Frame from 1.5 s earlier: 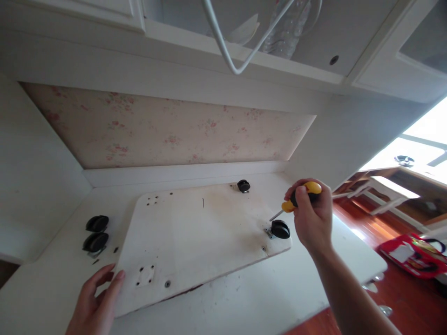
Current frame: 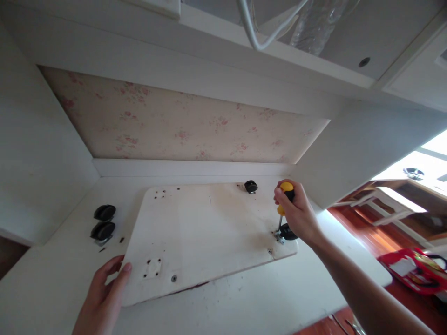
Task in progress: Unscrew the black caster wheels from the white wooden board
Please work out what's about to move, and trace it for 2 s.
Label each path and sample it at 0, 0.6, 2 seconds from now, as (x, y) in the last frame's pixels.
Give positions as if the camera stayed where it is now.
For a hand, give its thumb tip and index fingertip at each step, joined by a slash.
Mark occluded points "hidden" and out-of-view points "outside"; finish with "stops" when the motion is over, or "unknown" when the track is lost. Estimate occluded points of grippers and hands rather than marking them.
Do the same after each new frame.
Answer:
right hand: (278, 189)/(280, 185) (272, 184)/(287, 190) (281, 182)/(292, 191)

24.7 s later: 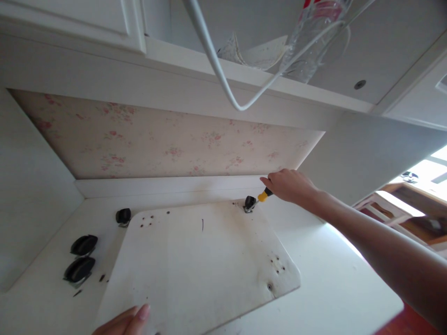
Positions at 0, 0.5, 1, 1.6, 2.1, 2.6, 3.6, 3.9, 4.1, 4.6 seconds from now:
right hand: (261, 179)/(273, 188) (263, 185)/(259, 186) (256, 184)/(252, 181) (285, 192)/(277, 190) unknown

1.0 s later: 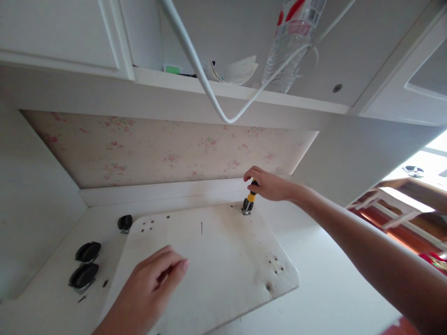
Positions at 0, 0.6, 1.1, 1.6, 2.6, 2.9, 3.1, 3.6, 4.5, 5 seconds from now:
left hand: (187, 264)/(179, 282) (258, 187)/(268, 180) (273, 192)/(261, 186) (262, 190)/(263, 183) (268, 183)/(258, 181) (256, 193)/(260, 188) (268, 185)/(259, 181) (261, 191)/(264, 186) (255, 191)/(255, 187) (257, 195)/(260, 189)
right hand: (249, 186)/(245, 183) (275, 192)/(269, 191) unknown

